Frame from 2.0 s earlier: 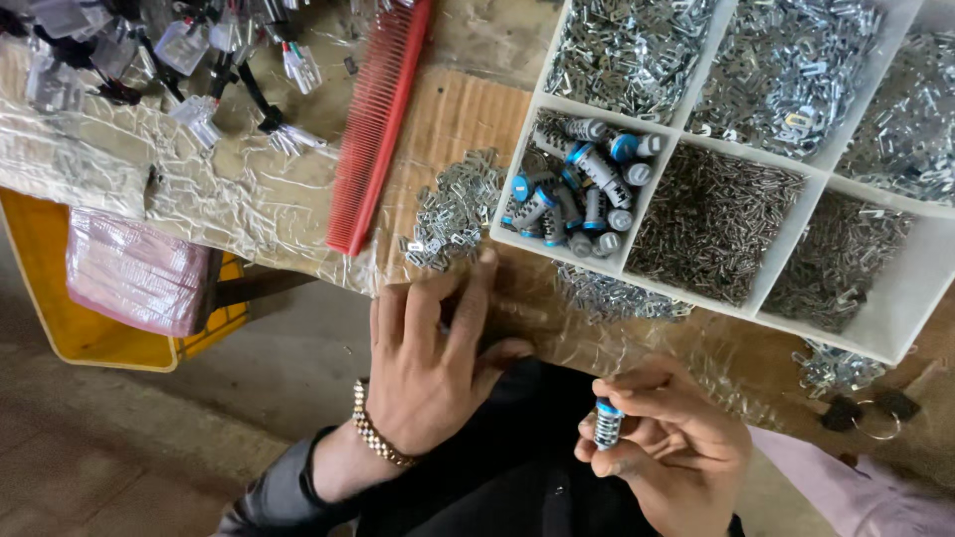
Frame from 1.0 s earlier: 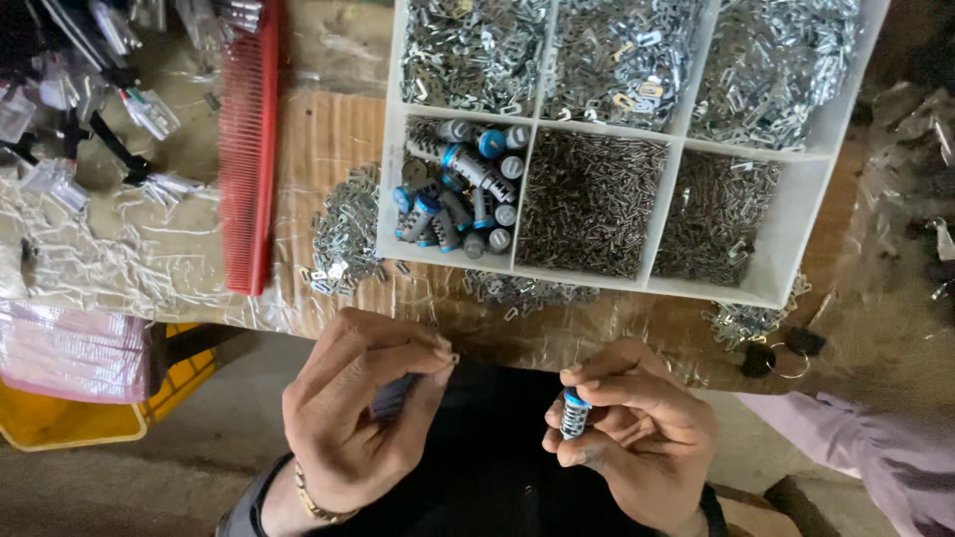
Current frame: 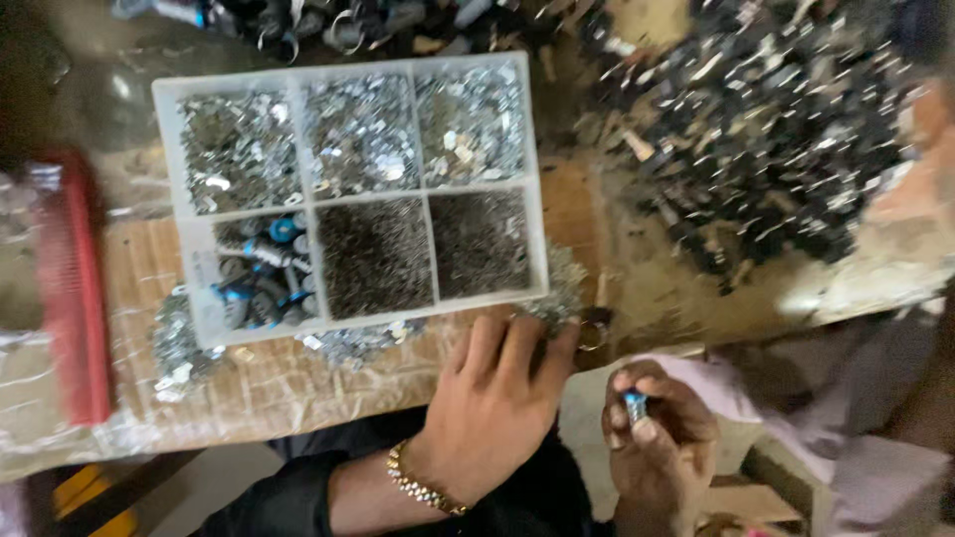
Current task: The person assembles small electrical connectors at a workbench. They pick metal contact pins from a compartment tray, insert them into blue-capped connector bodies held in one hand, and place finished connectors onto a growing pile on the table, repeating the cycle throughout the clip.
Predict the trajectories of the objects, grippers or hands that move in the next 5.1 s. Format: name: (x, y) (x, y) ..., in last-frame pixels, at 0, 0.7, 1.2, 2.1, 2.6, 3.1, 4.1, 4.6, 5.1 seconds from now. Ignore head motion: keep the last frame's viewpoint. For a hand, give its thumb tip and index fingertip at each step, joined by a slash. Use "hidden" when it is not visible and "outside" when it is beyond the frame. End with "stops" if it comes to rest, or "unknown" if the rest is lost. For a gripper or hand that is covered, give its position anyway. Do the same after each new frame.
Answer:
grey lock cylinder with blue cap: (636, 407) (519, 429) (435, 445) (435, 437) (435, 433) (470, 412) hidden hidden hidden
pair of black-headed keys on a ring: (592, 327) hidden hidden hidden (386, 421) (420, 414) hidden hidden hidden
grey lock cylinder with blue cap: hidden hidden hidden hidden hidden hidden hidden (437, 254) (444, 235)
left hand: (543, 373)/(562, 321) (389, 418)/(384, 413) (403, 414)/(404, 407) (420, 403)/(421, 394) (411, 425)/(413, 409) (420, 409)/(428, 399) (272, 279)/(247, 232) (333, 290)/(342, 248) (384, 302)/(372, 283)
right hand: (648, 424)/(645, 389) (377, 458)/(363, 447) (455, 439)/(450, 427) (441, 431)/(437, 412) (438, 429)/(453, 421) (463, 415)/(475, 393) (495, 358)/(504, 317) (445, 221)/(431, 182) (446, 225)/(437, 197)

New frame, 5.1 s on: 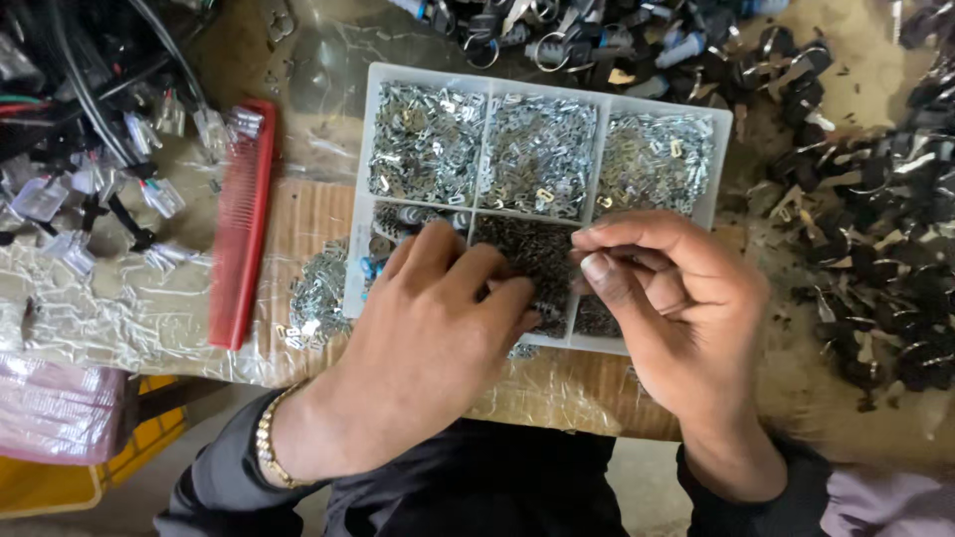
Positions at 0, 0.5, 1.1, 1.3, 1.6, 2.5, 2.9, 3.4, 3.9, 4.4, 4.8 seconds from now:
grey lock cylinder with blue cap: (598, 275) (612, 258) (590, 291) (587, 299) (583, 302) (602, 276) (594, 288) (594, 302) (597, 294) (583, 291) (599, 271)
left hand: (513, 321)/(508, 300) (532, 284)/(517, 263) (550, 308)/(554, 285) (552, 308)/(551, 284) (561, 310)/(545, 289) (542, 273)/(535, 249) (550, 306)/(545, 285) (573, 312)/(560, 285) (564, 300)/(561, 275) (567, 312)/(544, 278) (550, 296)/(550, 273)
right hand: (598, 264)/(601, 235) (628, 277)/(623, 242) (585, 308)/(608, 262) (589, 312)/(607, 276) (579, 314)/(601, 283) (600, 298)/(626, 244) (592, 299)/(610, 260) (586, 307)/(610, 285) (597, 306)/(619, 276) (585, 291)/(601, 258) (599, 296)/(623, 242)

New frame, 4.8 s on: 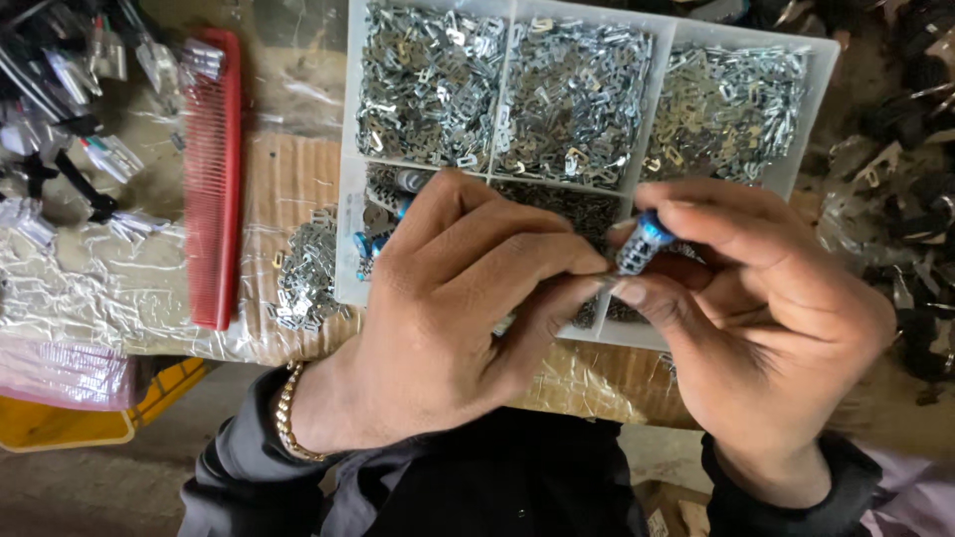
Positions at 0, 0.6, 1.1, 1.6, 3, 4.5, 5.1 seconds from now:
grey lock cylinder with blue cap: (642, 245) (616, 268) (633, 254) (613, 271) (630, 283) (625, 446) (850, 472)
left hand: (580, 275)/(582, 249) (584, 297)/(577, 271) (586, 280)/(578, 257) (596, 295)/(584, 266) (586, 305)/(585, 282) (855, 260)/outside (688, 420)/(726, 402)
right hand: (638, 273)/(676, 210) (632, 279)/(643, 243) (636, 268)/(666, 224) (623, 287)/(640, 259) (611, 292)/(665, 268) (606, 469)/(652, 451) (798, 472)/(897, 462)

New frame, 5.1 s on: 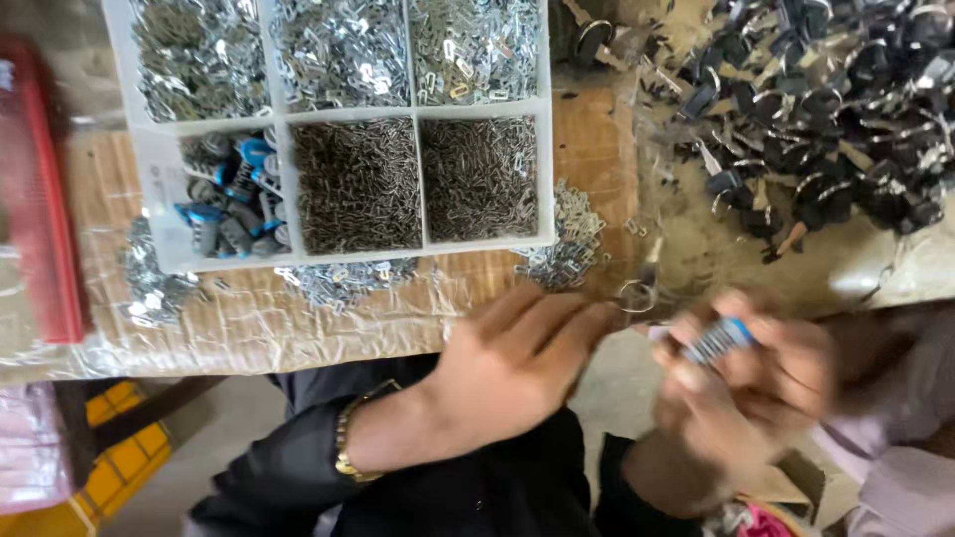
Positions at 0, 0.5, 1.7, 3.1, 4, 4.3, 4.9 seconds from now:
grey lock cylinder with blue cap: (716, 342) (666, 337) (508, 419) (483, 396) (487, 416) (490, 392) (410, 407)
pair of black-headed keys on a ring: (634, 292) (597, 284) stops
left hand: (572, 335)/(593, 305) (402, 380)/(419, 355) (424, 352)/(399, 284) (442, 418)/(438, 388) (388, 377)/(387, 359) (351, 350)/(365, 323) (361, 437)/(345, 413)
right hand: (678, 358)/(746, 318) (648, 372)/(701, 315) (500, 453)/(506, 392) (480, 423)/(485, 377) (489, 442)/(492, 386) (482, 418)/(493, 358) (416, 430)/(416, 380)

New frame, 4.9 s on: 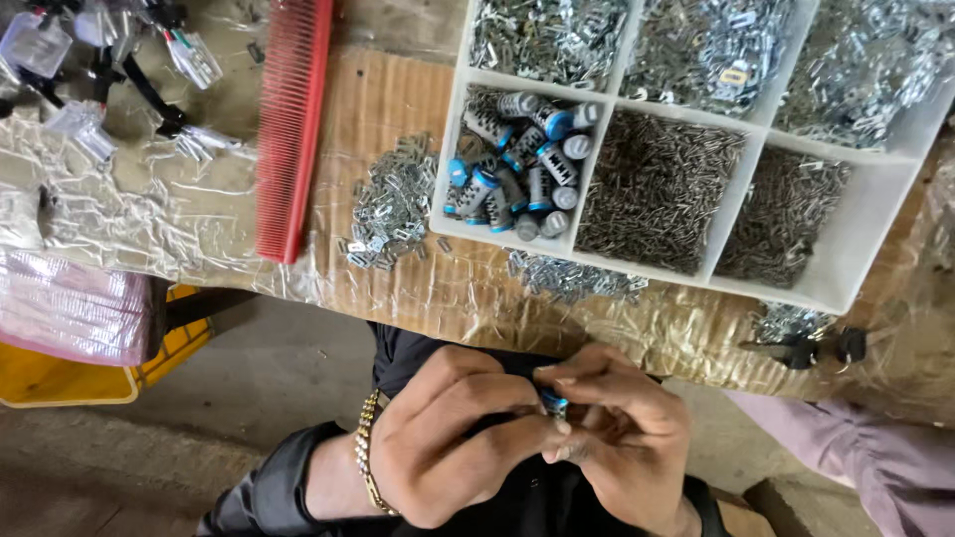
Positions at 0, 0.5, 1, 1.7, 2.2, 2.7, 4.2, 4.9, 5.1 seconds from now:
grey lock cylinder with blue cap: (554, 404) (531, 444) (591, 429) (621, 420) (648, 442) (669, 439) (599, 424) (613, 421) (610, 477)
left hand: (538, 435)/(546, 413) (524, 432)/(521, 389) (428, 348)/(438, 339) (639, 434)/(668, 423) (639, 430)/(654, 391) (582, 422)/(619, 408) (562, 439)/(572, 431) (593, 454)/(611, 440) (612, 485)/(601, 438)
right hand: (556, 429)/(565, 380) (543, 450)/(547, 406) (596, 450)/(603, 400) (612, 447)/(634, 398) (644, 463)/(659, 421) (664, 461)/(687, 411) (592, 455)/(612, 401) (607, 454)/(621, 400) (620, 504)/(619, 448)

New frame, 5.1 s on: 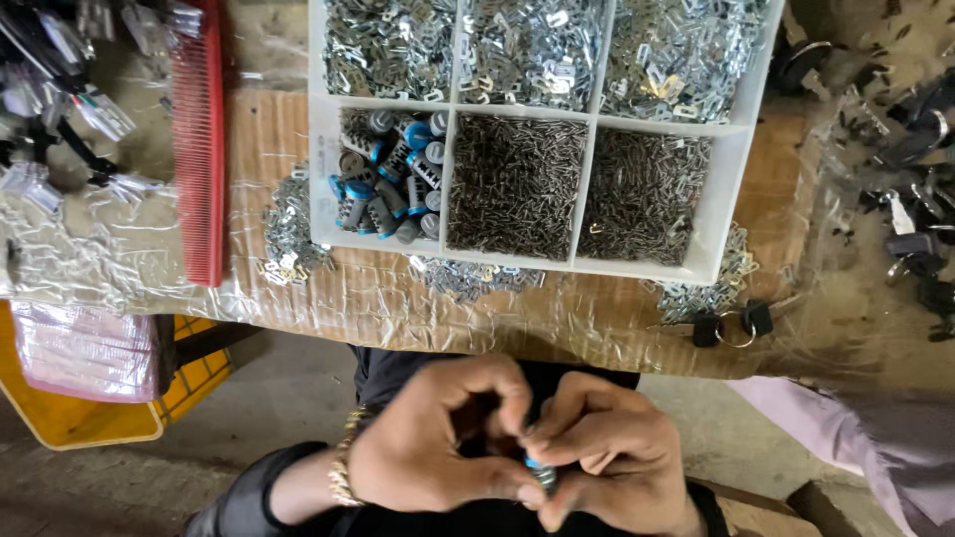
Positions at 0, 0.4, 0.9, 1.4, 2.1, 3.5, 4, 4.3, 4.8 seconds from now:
grey lock cylinder with blue cap: (542, 470) (585, 431) (575, 402) (569, 431) (617, 375) hidden hidden hidden hidden
pair of black-headed keys on a ring: (733, 325) (733, 325) (733, 325) (733, 325) (448, 392) hidden hidden hidden hidden
grey lock cylinder with blue cap: hidden hidden hidden hidden hidden (621, 131) (605, 187) (588, 197) (590, 211)
left hand: (540, 478)/(525, 431) (480, 378)/(505, 344) (453, 356)/(453, 361) (571, 422)/(587, 387) (495, 373)/(488, 324) (497, 214)/(496, 196) (537, 205)/(529, 174) (542, 207)/(540, 175) (542, 221)/(533, 192)
right hand: (558, 498)/(553, 441) (587, 459)/(599, 395) (570, 430)/(592, 369) (579, 442)/(581, 407) (625, 380)/(612, 358) (636, 148)/(638, 71) (598, 219)/(616, 144) (592, 236)/(615, 168) (601, 232)/(620, 179)

